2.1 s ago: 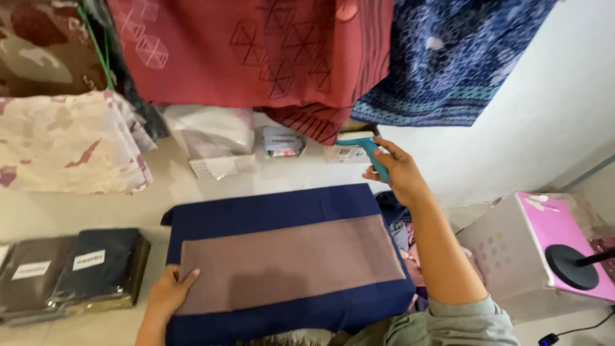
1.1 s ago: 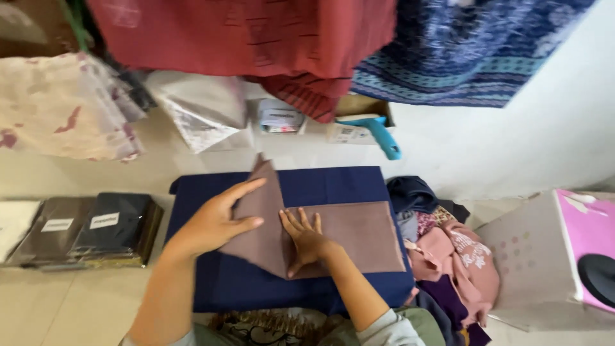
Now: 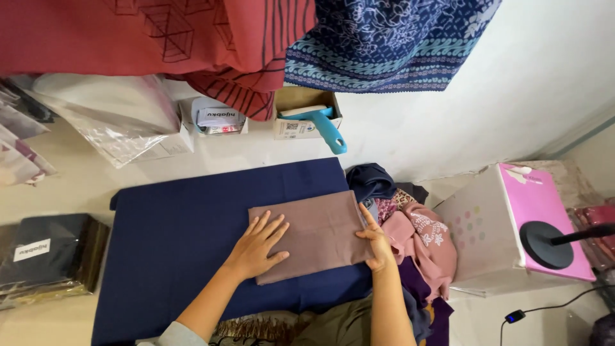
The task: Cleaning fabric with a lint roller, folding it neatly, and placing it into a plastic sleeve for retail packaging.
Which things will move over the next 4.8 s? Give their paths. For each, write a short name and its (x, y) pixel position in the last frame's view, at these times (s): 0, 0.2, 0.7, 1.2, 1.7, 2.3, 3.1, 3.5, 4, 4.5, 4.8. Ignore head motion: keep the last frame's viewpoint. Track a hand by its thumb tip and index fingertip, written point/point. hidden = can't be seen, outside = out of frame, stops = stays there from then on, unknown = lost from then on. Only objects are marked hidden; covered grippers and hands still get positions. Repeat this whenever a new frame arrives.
mauve fabric: (309, 236) (307, 236) (310, 239) (296, 237) (237, 191) (252, 260) (253, 222) (253, 221) (253, 222) (251, 259) (246, 249)
left hand: (288, 254)/(288, 226) (289, 259)/(288, 226) (274, 272)/(245, 253) (253, 234)/(251, 225) (198, 184)/(190, 177) (225, 330)/(236, 302) (226, 217)/(223, 208) (221, 215)/(209, 213) (228, 213)/(214, 208) (220, 286)/(224, 273) (226, 253)/(219, 267)
right hand: (356, 233)/(361, 203) (361, 220)/(371, 196) (255, 223)/(253, 213) (322, 197)/(313, 181) (290, 165)/(292, 159) (306, 307)/(279, 288) (276, 200)/(281, 196) (280, 197)/(292, 202) (274, 201)/(284, 200) (287, 261)/(283, 254) (273, 229)/(281, 239)

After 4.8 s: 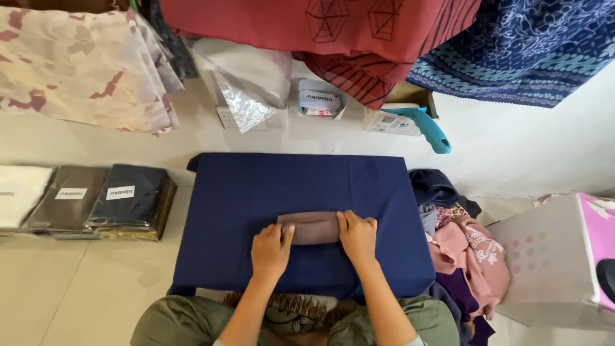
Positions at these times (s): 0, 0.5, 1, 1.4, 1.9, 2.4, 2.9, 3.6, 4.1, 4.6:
mauve fabric: (310, 228) (305, 227) (305, 230) (366, 208) (382, 231) (386, 218) (387, 220) (386, 220) (387, 218) (382, 216)
clear plastic sleeve: hidden hidden hidden hidden hidden hidden hidden (291, 233) (287, 249) (279, 234)
left hand: (294, 228)/(283, 239) (290, 216)/(277, 218) (290, 216)/(282, 218) (292, 223)/(285, 217) (365, 269)/(363, 251) (364, 269)/(366, 254) (212, 82)/(215, 92) (308, 272)/(304, 275) (293, 270)/(291, 256) (288, 235)/(285, 229)
right hand: (339, 214)/(343, 225) (313, 198)/(313, 198) (302, 227)/(315, 217) (371, 206)/(381, 205) (384, 230)/(398, 236) (393, 216)/(401, 223) (396, 216)/(402, 226) (396, 214)/(399, 226) (399, 209)/(402, 216) (396, 209)/(399, 213)

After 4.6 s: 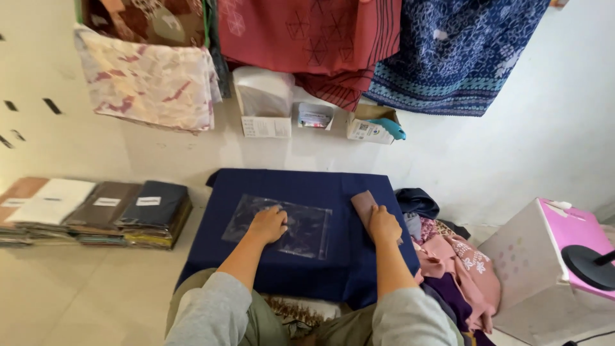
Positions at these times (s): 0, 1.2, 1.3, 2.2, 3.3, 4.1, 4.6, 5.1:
mauve fabric: (367, 213) (398, 223) (401, 217) (345, 221) (343, 216) (341, 215) (341, 224) (320, 208)
clear plastic sleeve: (279, 227) (282, 217) (281, 219) (286, 204) (305, 195) (304, 195) (305, 199) (302, 194)
left hand: (287, 227)/(284, 223) (311, 230)/(314, 220) (313, 226)/(312, 221) (316, 213)/(319, 210) (303, 199)/(316, 207) (313, 199)/(312, 195) (343, 217)/(341, 200) (341, 210)/(341, 196)
right hand: (377, 204)/(381, 212) (399, 209)/(411, 216) (402, 207)/(411, 210) (326, 223)/(324, 211) (329, 216)/(338, 190) (340, 248)/(323, 219) (361, 257)/(342, 230) (341, 234)/(332, 211)

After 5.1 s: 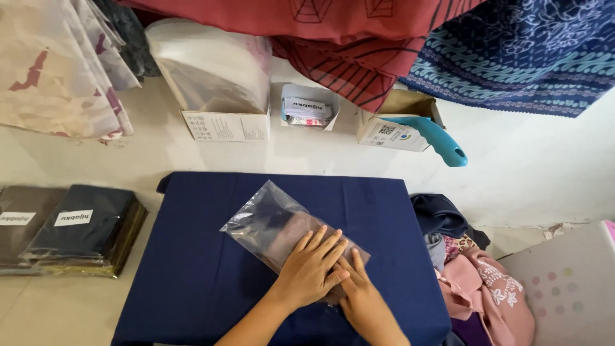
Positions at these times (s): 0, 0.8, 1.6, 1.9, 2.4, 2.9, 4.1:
mauve fabric: (315, 256) (279, 235) (279, 239) (297, 261) (303, 262) (306, 260) (304, 266)
clear plastic sleeve: (288, 237) (289, 245) (294, 251) (302, 285) (303, 292) (306, 285) (304, 295)
left hand: (348, 271)/(347, 239) (335, 266)/(330, 235) (278, 239)/(272, 212) (291, 264)/(302, 239) (304, 269)/(295, 235) (307, 257)/(299, 228) (269, 332)/(269, 330)
right hand: (345, 291)/(332, 258) (311, 282)/(304, 252) (345, 299)/(334, 285) (357, 294)/(351, 284) (330, 291)/(326, 266) (311, 262)/(329, 230) (343, 336)/(343, 334)

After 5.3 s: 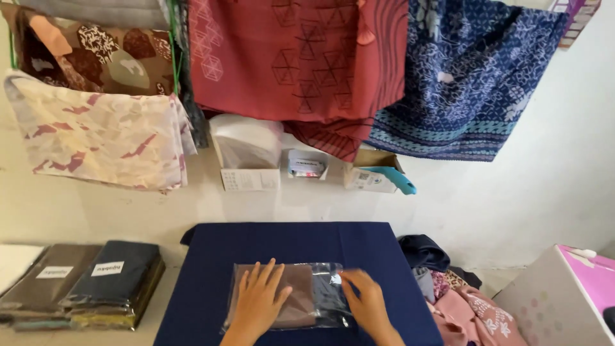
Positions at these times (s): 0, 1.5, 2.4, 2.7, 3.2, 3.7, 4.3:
white hijabku label card: hidden (329, 282) (356, 257) (348, 269) (338, 293) (318, 293) (295, 290)
left hand: (290, 288)/(282, 266) (279, 293)/(278, 276) stops
right hand: (343, 280)/(338, 275) (329, 290)/(336, 292) (361, 261)/(361, 262) (353, 272)/(354, 274) (344, 296)/(346, 299) (324, 293)/(328, 290) (312, 294)/(303, 289)

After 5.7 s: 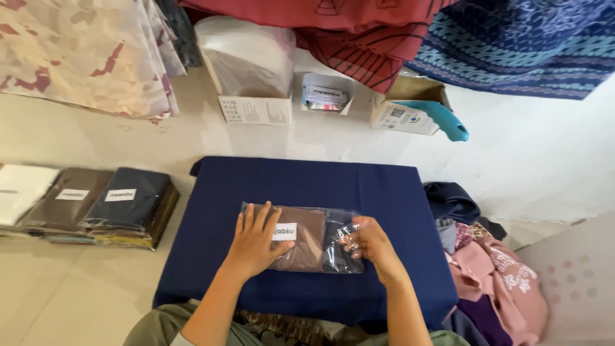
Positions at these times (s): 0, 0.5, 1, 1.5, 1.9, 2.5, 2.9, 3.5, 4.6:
mauve fabric: (283, 238) (282, 237) (302, 205) (338, 213) (338, 215) (338, 217) (337, 216) (340, 215) (335, 216)
clear plastic sleeve: (301, 239) (300, 238) (323, 203) (338, 235) (338, 235) (338, 224) (337, 220) (341, 218) (335, 215)
white hijabku label card: (282, 232) (283, 233) (297, 200) hidden hidden hidden hidden hidden hidden
left hand: (293, 245)/(278, 213) (312, 214)/(308, 191) (335, 175)/(330, 162) (308, 257)/(314, 250) (304, 260)/(306, 259) (305, 252)/(304, 252) (305, 242)/(301, 244) (318, 228)/(314, 203) (337, 211)/(338, 188)
right hand: (363, 222)/(353, 221) (349, 250)/(358, 229) (366, 227)/(375, 215) (367, 258)/(367, 226) (364, 269)/(364, 266) (372, 262)/(372, 262) (372, 247)/(370, 253) (370, 239)/(374, 251) (337, 203)/(344, 188)

